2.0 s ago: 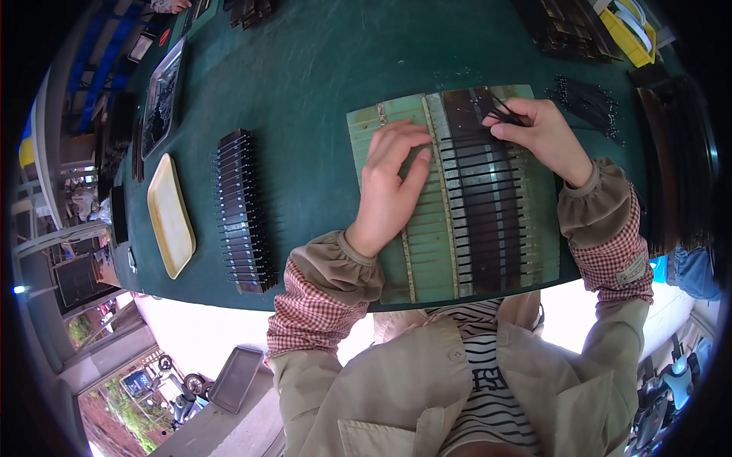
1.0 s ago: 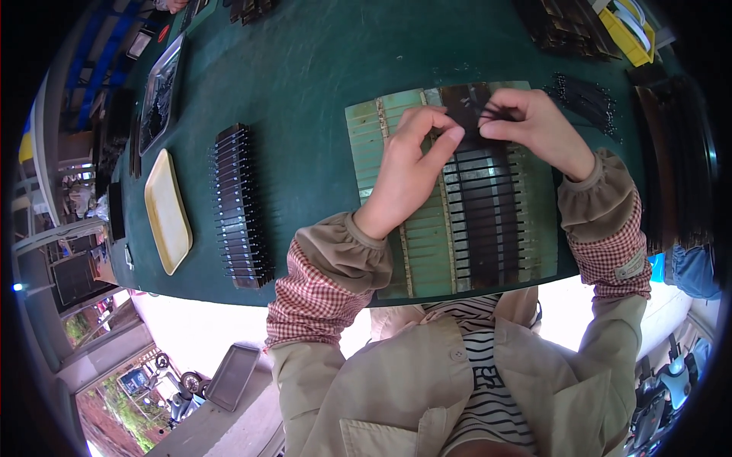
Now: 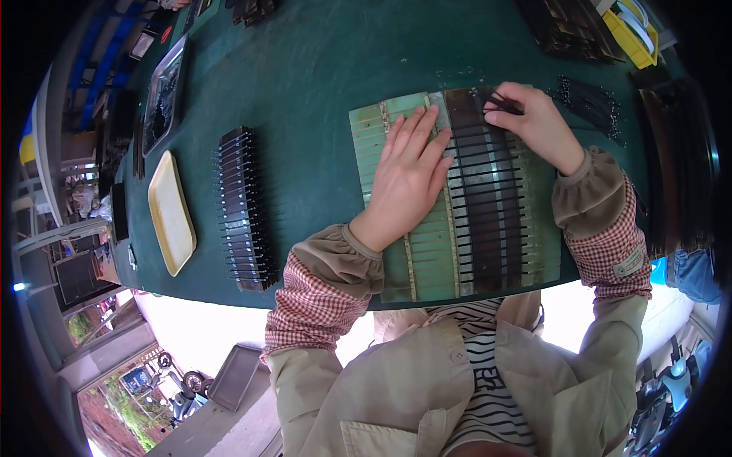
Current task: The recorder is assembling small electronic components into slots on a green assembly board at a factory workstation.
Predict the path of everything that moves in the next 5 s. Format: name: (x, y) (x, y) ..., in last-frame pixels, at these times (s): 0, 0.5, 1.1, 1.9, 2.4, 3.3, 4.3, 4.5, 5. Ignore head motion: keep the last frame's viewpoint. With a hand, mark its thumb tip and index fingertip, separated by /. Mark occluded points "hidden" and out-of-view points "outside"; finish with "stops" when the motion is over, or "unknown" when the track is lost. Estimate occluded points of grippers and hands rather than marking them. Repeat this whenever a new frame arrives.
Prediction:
bunch of thin black components: (502, 105) (490, 100) (494, 94) (487, 96) (485, 90) (477, 93) (499, 77) (555, 80) (496, 80)
left hand: (443, 155)/(447, 129) (443, 125)/(444, 123) (421, 135)/(427, 119) (439, 119)/(440, 112) (416, 124)/(418, 112) (441, 111)/(439, 107) (421, 122)/(438, 98) (416, 124)/(429, 92) (424, 123)/(443, 95)
right hand: (490, 111)/(490, 103) (487, 118)/(478, 115) (487, 110)/(483, 101) (486, 109)/(481, 110) (481, 101)/(478, 94) (481, 102)/(475, 103) (492, 85)/(499, 81) (545, 81)/(547, 85) (487, 89)/(493, 83)

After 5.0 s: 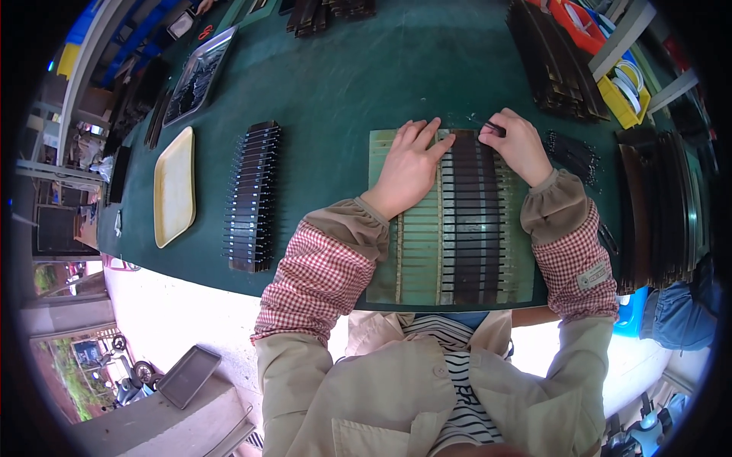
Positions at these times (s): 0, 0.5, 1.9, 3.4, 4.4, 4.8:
bunch of thin black components: (494, 128) (536, 123) hidden hidden hidden hidden
green tape roll: hidden hidden (371, 337) (444, 336) stops
left hand: (430, 154)/(450, 133) (408, 157)/(414, 126) (347, 319)/(349, 318) (443, 372)/(455, 360) (445, 373)/(459, 359) (446, 374)/(461, 357)
right hand: (486, 135)/(491, 130) (522, 129)/(523, 122) (582, 153)/(584, 133) (457, 123)/(458, 120) (490, 152)/(463, 135) (485, 166)/(454, 151)

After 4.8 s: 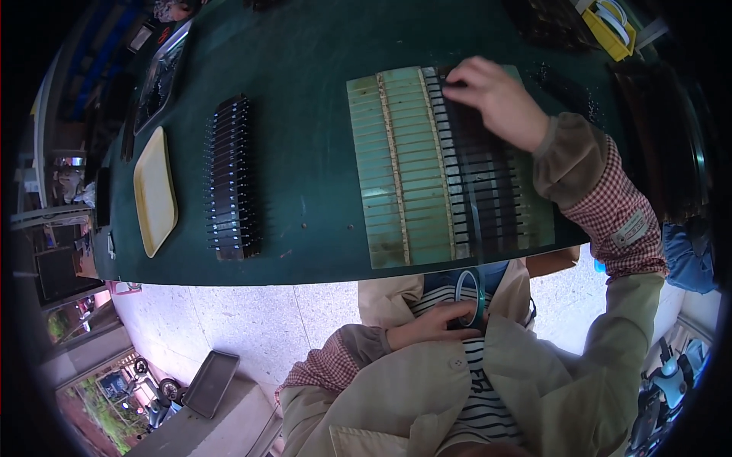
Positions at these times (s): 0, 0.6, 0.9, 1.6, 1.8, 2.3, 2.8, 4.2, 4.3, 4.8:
right hand: (482, 105)/(445, 92) (489, 121)/(455, 99) (485, 127)/(458, 108) (488, 146)/(462, 129) (484, 153)/(468, 136) (492, 173)/(461, 150) (502, 180)/(472, 155) (495, 233)/(471, 204) (498, 233)/(475, 204) (502, 248)/(476, 223)

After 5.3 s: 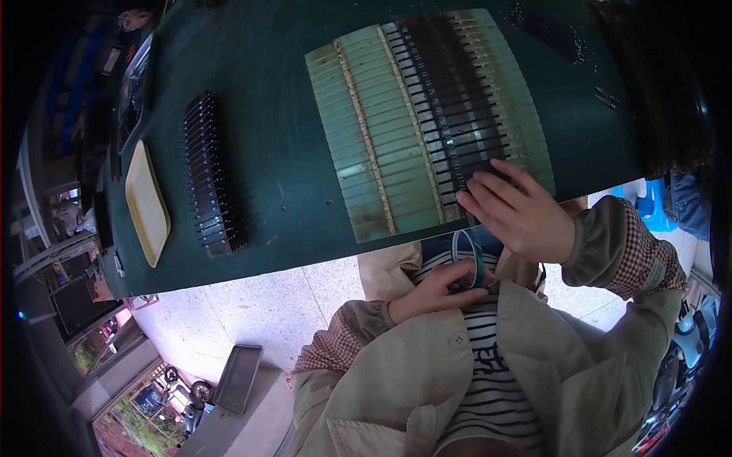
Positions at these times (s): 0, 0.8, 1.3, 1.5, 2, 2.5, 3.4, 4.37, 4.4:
green tape roll: (467, 260) (458, 254) (474, 262) (477, 264) (482, 267) (492, 259) (489, 257) stops
small metal snips: (611, 99) (611, 99) (632, 107) (544, 189) (484, 227) (598, 148) hidden hidden hidden
left hand: (481, 297)/(488, 279) (467, 241)/(471, 263) (466, 238)/(471, 232) (463, 234)/(471, 233) (468, 238)/(474, 238) (486, 252)/(486, 248) (502, 293)/(508, 277) stops
right hand: (503, 218)/(471, 194) (610, 104)/(609, 79) (615, 118)/(616, 104) (548, 177)/(545, 156) (510, 216)/(490, 202) (593, 153)/(593, 133) (441, 0)/outside (467, 25)/(440, 15) (468, 25)/(440, 14)

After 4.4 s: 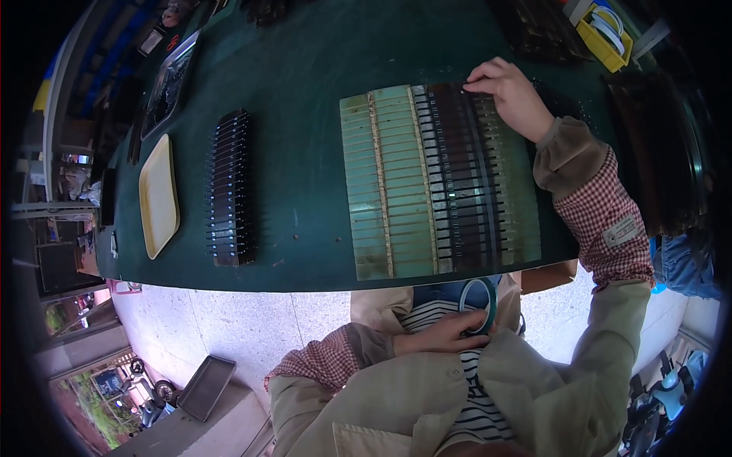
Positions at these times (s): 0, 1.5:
right hand: (487, 97)/(465, 84) (511, 144)/(477, 121)

